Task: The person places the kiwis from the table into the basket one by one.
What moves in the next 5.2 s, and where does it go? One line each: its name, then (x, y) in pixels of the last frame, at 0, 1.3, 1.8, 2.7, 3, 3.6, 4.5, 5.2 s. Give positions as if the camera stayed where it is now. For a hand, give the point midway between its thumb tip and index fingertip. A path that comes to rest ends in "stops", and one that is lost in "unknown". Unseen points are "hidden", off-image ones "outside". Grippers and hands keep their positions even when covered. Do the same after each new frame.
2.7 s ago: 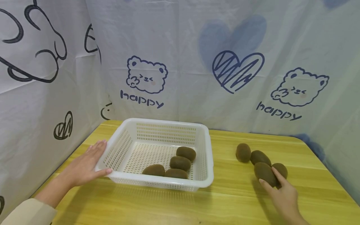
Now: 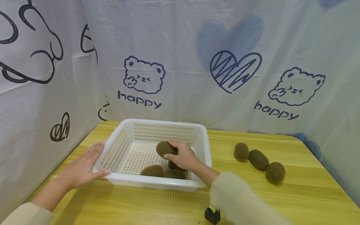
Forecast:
brown kiwi: (167, 150) (161, 159) stops
right hand: (166, 146) (166, 148) (178, 144) (215, 145) (225, 146) (245, 150) (268, 157) (273, 165)

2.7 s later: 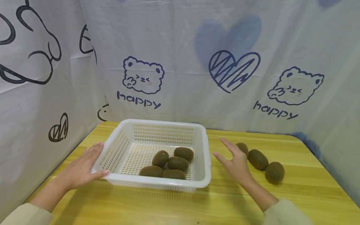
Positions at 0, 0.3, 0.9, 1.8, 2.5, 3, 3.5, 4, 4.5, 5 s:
brown kiwi: (274, 173) (274, 173) (274, 173) (274, 173) (274, 173) (276, 171) (277, 170) (280, 171) (279, 166) (275, 163)
right hand: (214, 145) (224, 145) (244, 150) (268, 157) (272, 164) (269, 166) (273, 166) (276, 166) (274, 161) (270, 158)

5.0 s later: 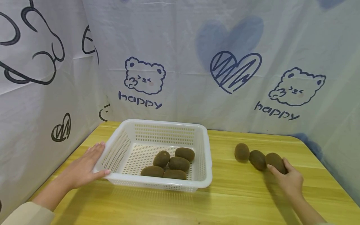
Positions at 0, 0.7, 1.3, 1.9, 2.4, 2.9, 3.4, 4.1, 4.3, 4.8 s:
brown kiwi: (276, 164) (261, 160) (244, 153) (223, 151) (202, 147) (181, 150) (164, 154) (163, 150) (164, 148) (155, 156)
right hand: (271, 159) (257, 154) (240, 148) (220, 145) (199, 143) (179, 146) (162, 149) (161, 147) (164, 145) (156, 152)

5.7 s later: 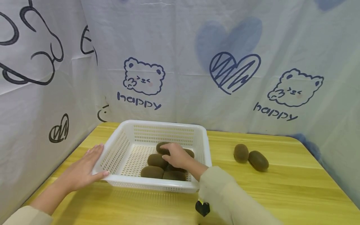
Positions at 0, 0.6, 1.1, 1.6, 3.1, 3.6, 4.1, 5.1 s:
right hand: (161, 150) (178, 140) (197, 139) (215, 140) (235, 145) (235, 147) stops

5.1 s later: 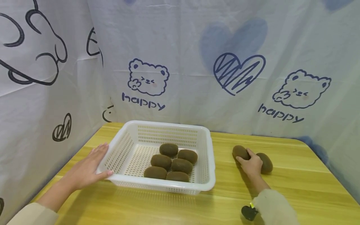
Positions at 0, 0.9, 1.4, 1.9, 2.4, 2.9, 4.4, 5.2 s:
brown kiwi: (241, 154) (243, 150) (241, 145) (230, 139) (207, 141) (182, 145) (136, 171) (136, 172)
right hand: (239, 151) (240, 147) (238, 141) (229, 136) (207, 138) (183, 142) (135, 166) (156, 146)

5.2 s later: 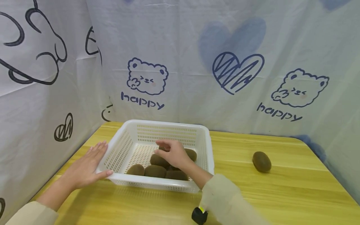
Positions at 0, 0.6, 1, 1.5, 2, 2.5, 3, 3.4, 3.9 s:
right hand: (155, 145) (178, 142) (197, 140) (213, 142) (225, 143) (239, 145) (250, 148) (258, 151) (258, 156)

